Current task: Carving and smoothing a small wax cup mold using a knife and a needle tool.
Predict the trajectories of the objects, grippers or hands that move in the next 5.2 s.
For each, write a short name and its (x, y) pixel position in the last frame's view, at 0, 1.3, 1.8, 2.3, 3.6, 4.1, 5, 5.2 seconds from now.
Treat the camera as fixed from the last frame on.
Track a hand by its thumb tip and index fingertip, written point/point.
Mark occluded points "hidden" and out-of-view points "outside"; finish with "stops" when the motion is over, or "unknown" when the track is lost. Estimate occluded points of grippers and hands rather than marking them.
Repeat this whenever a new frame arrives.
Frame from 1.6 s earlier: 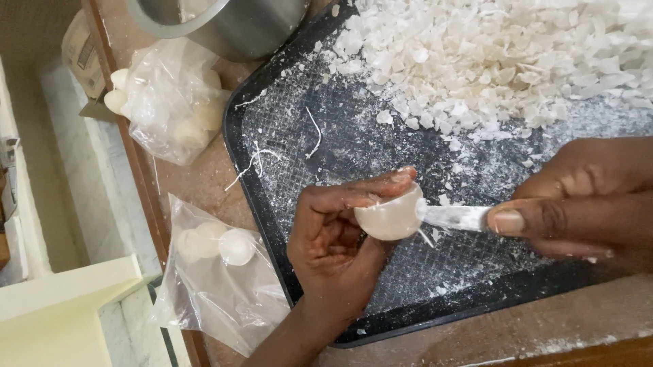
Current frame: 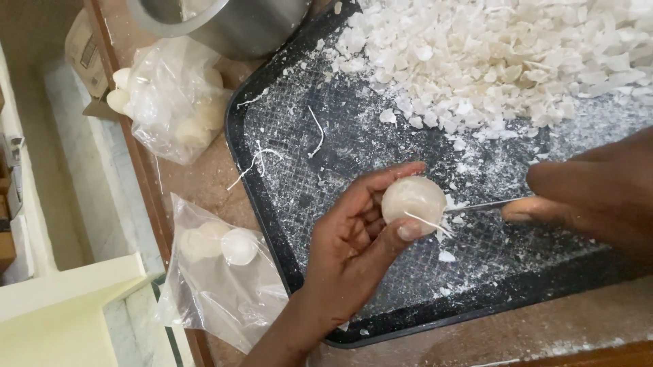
small translucent wax cup with wick: (413, 204) (410, 217) (416, 244) (414, 216) (425, 249) (416, 212) (417, 209) (420, 219)
small metal knife: (487, 206) (486, 201) (481, 243) (482, 210) (482, 236) (483, 199) stops
left hand: (420, 230)/(412, 169) (406, 219)/(408, 184) (420, 250)/(402, 223) (418, 236)/(409, 186) (425, 245)/(425, 226) (417, 241)/(413, 206) (402, 220)/(402, 160) (418, 233)/(410, 186)
right hand: (523, 225)/(559, 216) (522, 225)/(529, 195) (526, 228)/(575, 250) (546, 225)/(513, 192) (515, 232)/(533, 238) (549, 229)/(496, 183) (528, 217)/(516, 186) (551, 219)/(514, 183)

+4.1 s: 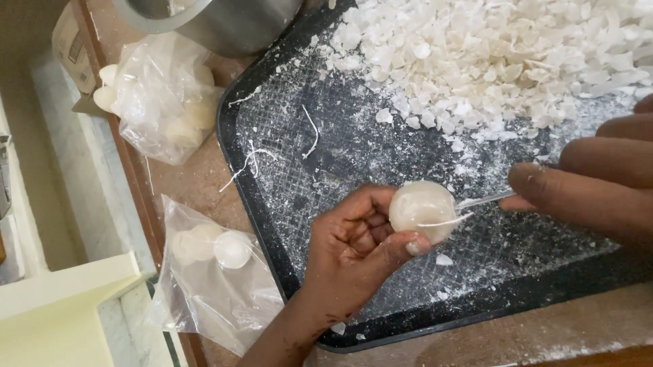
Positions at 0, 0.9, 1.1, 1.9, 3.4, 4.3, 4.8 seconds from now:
small translucent wax cup with wick: (422, 211) (425, 209) (427, 219) (420, 210) (413, 197) (432, 214) (428, 220)
small metal knife: (488, 199) (490, 197) (491, 199) (486, 202) (485, 192) (486, 211) (476, 221)
left hand: (423, 241)/(418, 205) (409, 220)/(409, 159) (425, 234)/(416, 185) (413, 225)/(416, 195) (413, 218)/(410, 192) (434, 240)/(431, 208) (430, 241)/(424, 208)
right hand: (554, 229)/(501, 182) (532, 217)/(520, 186) (556, 219)/(519, 183) (544, 223)/(511, 182) (557, 232)/(522, 183) (512, 228)/(507, 213) (509, 235)/(523, 247)

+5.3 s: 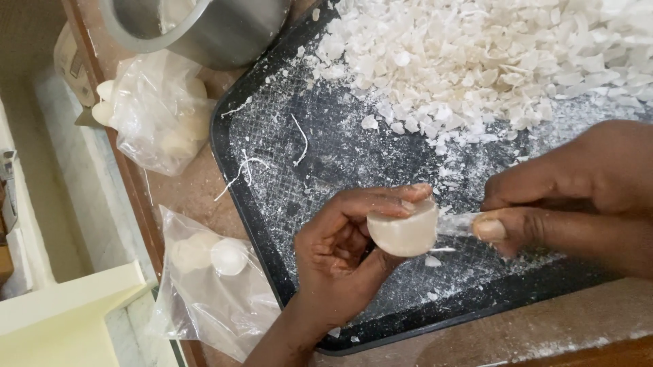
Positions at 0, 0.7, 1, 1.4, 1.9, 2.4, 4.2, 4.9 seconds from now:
small translucent wax cup with wick: (404, 227) (412, 223) (417, 243) (412, 232) (417, 214) (421, 238) (425, 227) (419, 235)
small metal knife: (459, 224) (476, 211) (474, 233) (475, 220) (478, 201) (480, 226) (543, 180) (539, 188)
left hand: (415, 245)/(407, 204) (417, 236)/(420, 191) (417, 244)/(426, 216) (450, 266)/(416, 186) (421, 247)/(420, 215) (422, 261)/(417, 220) (387, 241)/(407, 204) (379, 238)/(413, 216)
right hand: (492, 235)/(512, 246) (505, 225)/(492, 208) (509, 238)/(540, 245) (510, 219)/(529, 231) (537, 217)/(499, 190) (512, 229)/(552, 238) (624, 179)/(644, 175) (578, 185)/(557, 156)

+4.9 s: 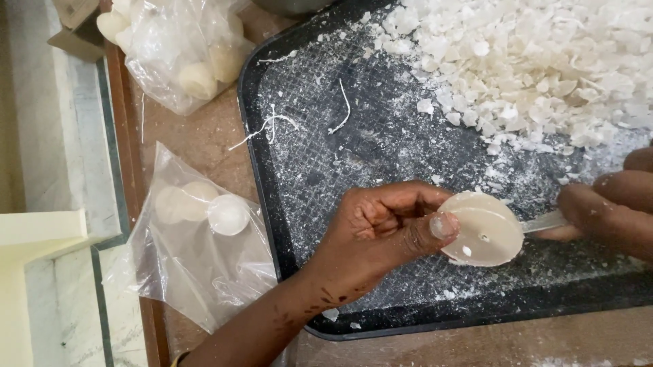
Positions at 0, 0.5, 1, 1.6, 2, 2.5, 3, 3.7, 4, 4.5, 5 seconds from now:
small translucent wax cup with wick: (481, 228) (440, 193) (458, 199) (480, 195) (468, 205) (475, 206) (472, 202) (474, 205) (472, 207) (495, 195) (480, 210)
small metal knife: (545, 221) (525, 206) (499, 210) (516, 195) (507, 210) (490, 213) (477, 208) (484, 220) (471, 217) (497, 196) (483, 208)
left hand: (445, 222)/(467, 212) (413, 173)/(462, 179) (440, 181)/(464, 169) (484, 226)/(471, 148) (487, 252)/(476, 176) (499, 252)/(486, 178) (493, 244)/(478, 174) (496, 248)/(478, 178) (499, 253)/(481, 182) (497, 232)/(468, 156) (483, 245)/(472, 182)
right hand: (581, 225)/(568, 195) (550, 224)/(573, 224) (558, 225)/(525, 196) (545, 208)/(538, 184) (552, 236)/(536, 203) (546, 250)/(514, 202) (540, 247)/(512, 203) (554, 269)/(508, 210) (540, 262)/(498, 207) (562, 246)/(520, 192) (559, 265)/(516, 202)

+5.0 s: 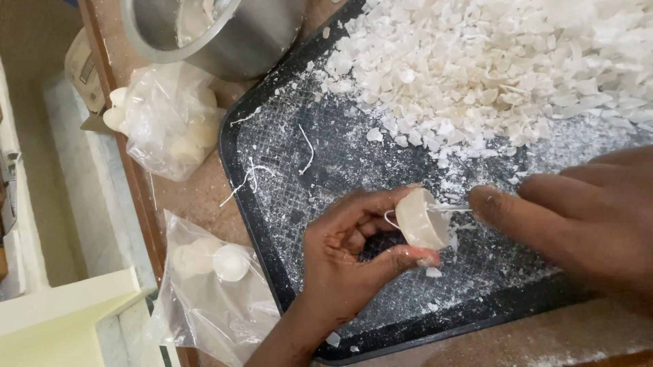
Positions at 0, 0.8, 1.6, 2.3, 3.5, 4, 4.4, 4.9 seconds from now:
small translucent wax cup with wick: (422, 219) (426, 226) (425, 239) (445, 237) (413, 234) (427, 233) (443, 248) (441, 249)
small metal knife: (452, 208) (452, 222) (451, 247) (487, 236) (454, 227) (460, 209) (461, 234) (458, 247)
left hand: (427, 253)/(413, 194) (423, 249)/(422, 188) (433, 275)/(428, 197) (435, 273)/(444, 205) (429, 273)/(402, 199) (421, 256)/(429, 194) (447, 283)/(442, 219) (447, 283)/(444, 196)
right hand: (535, 252)/(480, 197) (521, 243)/(471, 206) (480, 244)/(497, 258) (515, 250)/(497, 235) (466, 230)/(510, 246) (498, 230)/(503, 223) (493, 251)/(492, 257) (495, 260)/(504, 269)

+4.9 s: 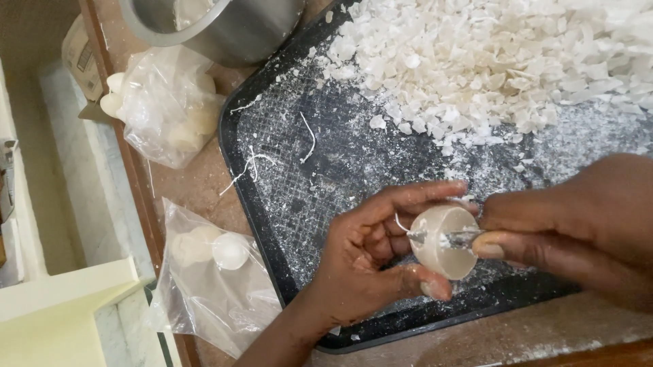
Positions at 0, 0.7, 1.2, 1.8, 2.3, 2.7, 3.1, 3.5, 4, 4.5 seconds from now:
small translucent wax cup with wick: (444, 242) (447, 240) (451, 234) (448, 229) (449, 225) (452, 246) (463, 257) (453, 250) (399, 196) (401, 190)
small metal knife: (460, 240) (470, 256) (483, 244) (487, 212) hidden hidden hidden hidden (471, 186) (478, 172)
left hand: (450, 277)/(448, 188) (459, 290)/(459, 208) (442, 263)/(452, 211) (451, 266)/(451, 198) (445, 263)/(441, 191) (452, 291)/(454, 218) (476, 308)/(469, 223) (458, 279)/(460, 223) (369, 203)/(401, 153) (387, 207)/(394, 153)
right hand: (499, 254)/(507, 263) (502, 257)/(539, 274) (503, 257)/(522, 264) (504, 250)/(496, 233) (502, 247)/(506, 246) (520, 259)/(494, 220) (502, 257)/(526, 253) (503, 234)/(502, 238) (507, 206)/(529, 180) (509, 195)/(533, 170)

